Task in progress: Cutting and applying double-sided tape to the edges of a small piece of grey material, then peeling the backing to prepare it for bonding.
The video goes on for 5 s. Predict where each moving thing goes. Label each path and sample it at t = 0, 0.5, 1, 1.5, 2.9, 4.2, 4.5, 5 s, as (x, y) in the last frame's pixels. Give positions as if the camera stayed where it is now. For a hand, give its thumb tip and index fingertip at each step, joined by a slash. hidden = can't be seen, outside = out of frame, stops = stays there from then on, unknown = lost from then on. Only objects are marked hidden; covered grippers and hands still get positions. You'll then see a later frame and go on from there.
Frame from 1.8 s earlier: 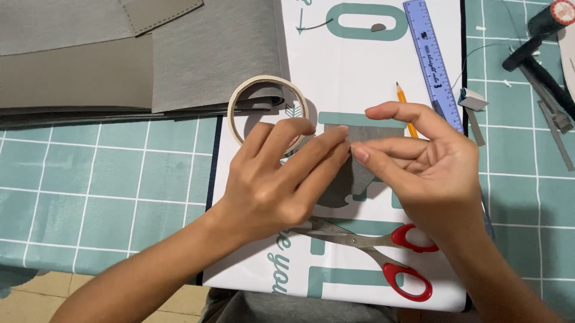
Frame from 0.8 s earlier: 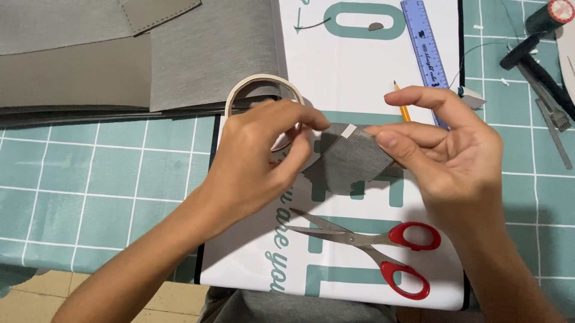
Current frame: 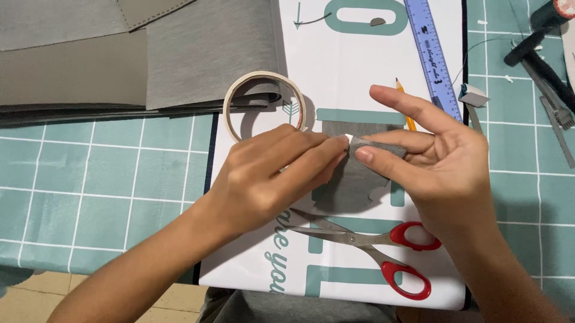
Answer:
small grey notched fabric piece: (359, 166) (361, 163) (364, 163) (364, 165) (371, 155) (368, 171) stops
left hand: (337, 152)/(340, 143) (331, 147)/(334, 149) (334, 151)/(337, 148) (337, 151)/(341, 147) (303, 142)/(318, 149) (305, 153)/(361, 126) (317, 149)/(356, 126) (304, 150)/(357, 130)
right hand: (360, 154)/(373, 93) (359, 158)/(375, 90) (360, 156)/(385, 94) (361, 155)/(385, 85) (379, 134)/(399, 80) (372, 142)/(407, 71) (377, 141)/(411, 73) (374, 140)/(405, 73)

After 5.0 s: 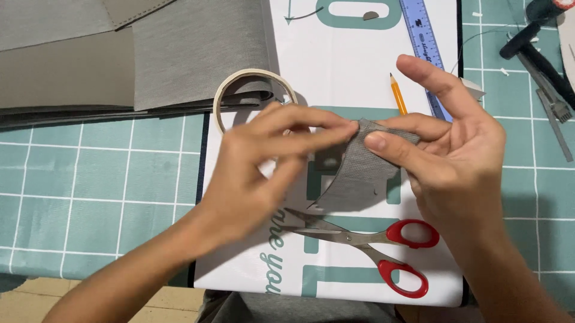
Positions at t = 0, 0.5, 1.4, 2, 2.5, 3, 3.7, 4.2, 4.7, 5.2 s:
small grey notched fabric piece: (363, 169) (344, 162) (345, 131) (342, 128) (342, 130) (341, 131) (354, 183) (353, 183) (354, 180) (352, 177)
left hand: (299, 150)/(353, 130) (328, 161)/(337, 152) (312, 127)/(291, 79) (309, 123)/(285, 78) (311, 123)/(287, 83) (314, 129)/(290, 87) (341, 151)/(335, 141) (326, 147)/(335, 142) (335, 152)/(335, 148) (337, 148)/(334, 148)
right hand: (370, 139)/(402, 69) (372, 144)/(372, 87) (421, 131)/(394, 92) (419, 129)/(396, 84) (409, 134)/(397, 84) (399, 133)/(399, 77) (363, 161)/(356, 146) (354, 158)/(349, 148) stops

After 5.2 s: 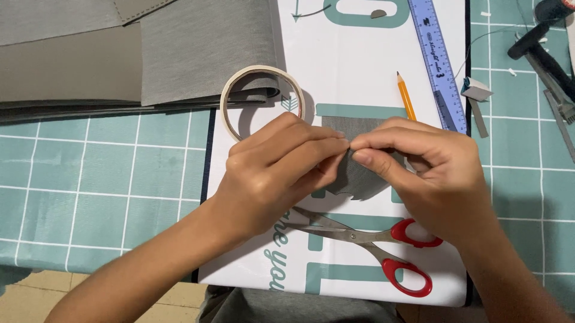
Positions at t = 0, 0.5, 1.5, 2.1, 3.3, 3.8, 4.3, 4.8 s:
small grey notched fabric piece: (358, 175) (361, 172) (359, 176) (357, 175) (357, 159) (358, 164) (360, 178) (360, 177)
left hand: (343, 146)/(341, 145) (346, 151)/(346, 138) (344, 146)/(342, 143) (342, 141)/(341, 141) (339, 140)/(340, 148) (339, 135)/(342, 128) (335, 140)/(342, 138) (342, 141)/(340, 133)
right hand: (357, 156)/(352, 148) (361, 149)/(356, 141) (360, 151)/(353, 147) (357, 153)/(353, 145) (368, 138)/(364, 126) (362, 147)/(357, 131) (354, 151)/(344, 151) (357, 153)/(348, 157)

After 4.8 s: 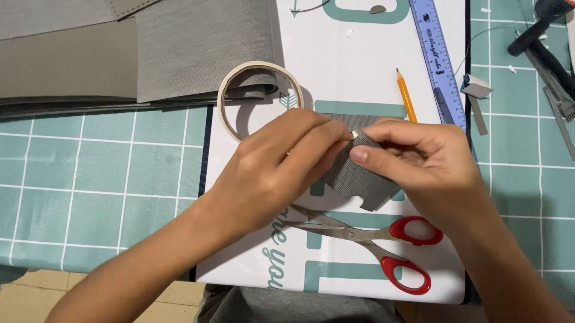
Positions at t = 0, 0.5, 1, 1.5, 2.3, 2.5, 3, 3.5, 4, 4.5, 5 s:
small grey notched fabric piece: (359, 174) (362, 173) (366, 177) (364, 179) (367, 158) (361, 153) (350, 153) (347, 187) (326, 185) (327, 175) (356, 167)
left hand: (341, 138)/(340, 129) (342, 140)/(346, 137) (343, 146)/(342, 137) (333, 133)/(331, 140) (347, 156)/(333, 161) (336, 148)/(326, 160) (329, 133)/(316, 128) (352, 161)/(353, 151) (338, 139)/(343, 135) (348, 159)/(347, 102) (323, 149)/(344, 152)
right hand: (357, 150)/(348, 155) (358, 151)/(347, 148) (358, 154)/(343, 152) (357, 152)/(345, 158) (371, 130)/(351, 143) (375, 130)/(357, 124) (394, 114)/(358, 111) (378, 161)/(375, 155) (409, 118)/(371, 134) (361, 158)/(354, 151) (422, 140)/(420, 142)

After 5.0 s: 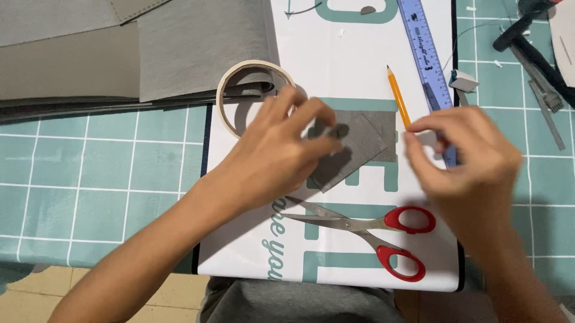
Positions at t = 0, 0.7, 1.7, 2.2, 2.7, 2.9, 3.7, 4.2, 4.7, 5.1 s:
roll of double-sided tape: (257, 100) (260, 97) (314, 136) (330, 153) (333, 159) (336, 167) (335, 172) (337, 168) (337, 168) (323, 158)
red-handled scissors: (358, 226) (358, 227) (460, 236) (451, 209) (426, 221) (421, 223) (416, 224) (414, 221) (412, 219) (489, 177)
left hand: (318, 142)/(339, 143) (263, 137)/(273, 54) (322, 182)/(332, 95) (316, 186)/(358, 130) (324, 193)/(359, 155) (324, 203)/(365, 151) (327, 212)/(362, 120) (325, 213)/(360, 113) (326, 212)/(360, 111) (316, 200)/(346, 112)
right hand: (412, 130)/(410, 132) (408, 254)/(401, 212) (442, 293)/(465, 212) (420, 261)/(457, 196) (406, 278)/(430, 210) (401, 286)/(419, 217) (409, 289)/(414, 222) (400, 281)/(412, 225) (402, 282)/(411, 231) (440, 233)/(465, 191)

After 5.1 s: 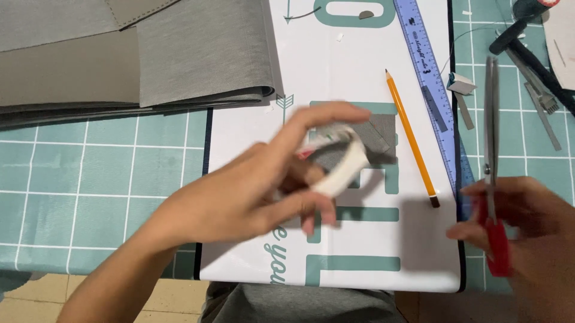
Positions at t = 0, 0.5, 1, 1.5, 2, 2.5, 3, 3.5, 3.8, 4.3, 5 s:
roll of double-sided tape: (331, 163) (286, 83) (300, 99) (312, 111) (312, 118) (307, 125) (304, 135) (307, 144) (306, 150) (309, 155) (310, 159)
red-handled scissors: (491, 179) (408, 216) (400, 214) (394, 212) (393, 216) (407, 216) (417, 225) (407, 232) (407, 232) (400, 237) (402, 242)
small cut piece of white tape: hidden (350, 179) (342, 178) (338, 190) (336, 188) (336, 175) (336, 160) (335, 166) (334, 165) (336, 175) (334, 178)
left hand: (323, 204)/(353, 117) (341, 183)/(346, 156) (335, 182)/(341, 173) (334, 185)/(343, 186) (331, 190)/(342, 182) (332, 158)/(342, 147) (331, 163)/(337, 155) (331, 171)/(339, 164) (327, 169)/(345, 126) (324, 182)/(328, 113) (327, 183)/(323, 121)
right hand: (442, 234)/(467, 192) (403, 242)/(443, 200) (402, 250)/(443, 198) (394, 233)/(432, 200) (396, 242)/(434, 199) (403, 261)/(427, 204) (412, 284)/(418, 223) (401, 284)/(405, 227) (402, 284)/(401, 233) (394, 289)/(389, 248) (400, 301)/(397, 261)

